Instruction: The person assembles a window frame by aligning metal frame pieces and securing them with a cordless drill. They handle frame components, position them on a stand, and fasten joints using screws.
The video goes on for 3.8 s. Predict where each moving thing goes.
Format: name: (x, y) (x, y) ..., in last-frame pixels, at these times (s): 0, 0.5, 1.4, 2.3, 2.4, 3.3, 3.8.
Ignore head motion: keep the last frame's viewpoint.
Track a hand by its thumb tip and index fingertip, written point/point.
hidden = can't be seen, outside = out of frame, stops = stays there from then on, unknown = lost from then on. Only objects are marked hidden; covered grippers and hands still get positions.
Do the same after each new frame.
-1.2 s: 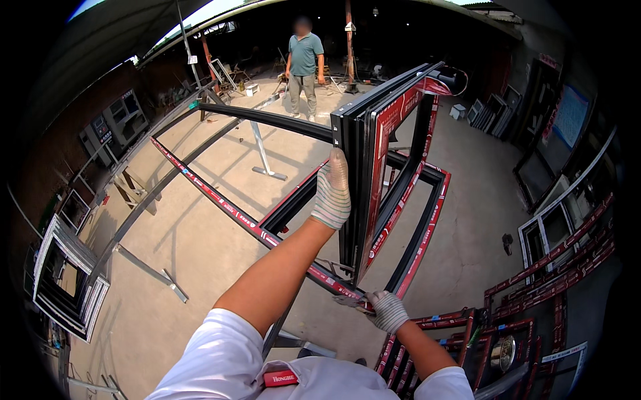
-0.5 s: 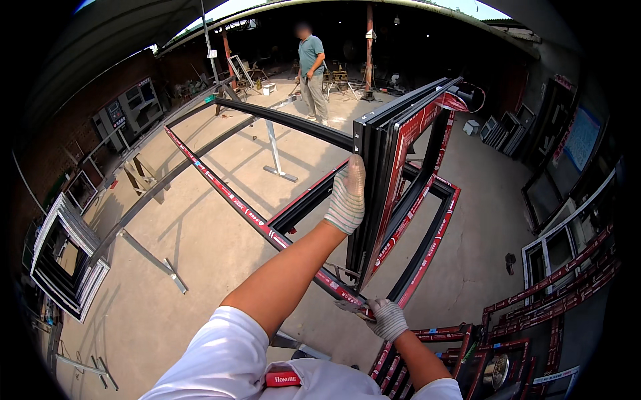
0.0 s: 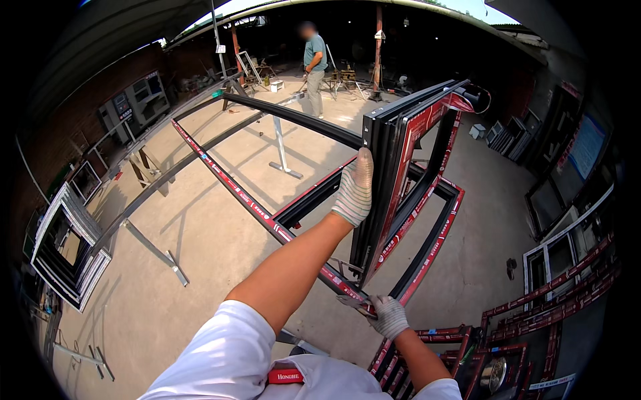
large black window frame with red tape: (311, 196) (313, 198) (311, 194) (340, 174) (340, 174) (307, 193) (318, 189)
black hinged window sash with red tape: (409, 180) (413, 180) (406, 175) (397, 175) (399, 174) (397, 168) (401, 166)
left hand: (364, 148)/(374, 173) (361, 150)/(372, 172) (358, 151)/(370, 172) (354, 53)/(367, 67) (355, 57)/(368, 72) (341, 135)/(370, 158) (370, 164)/(384, 174)

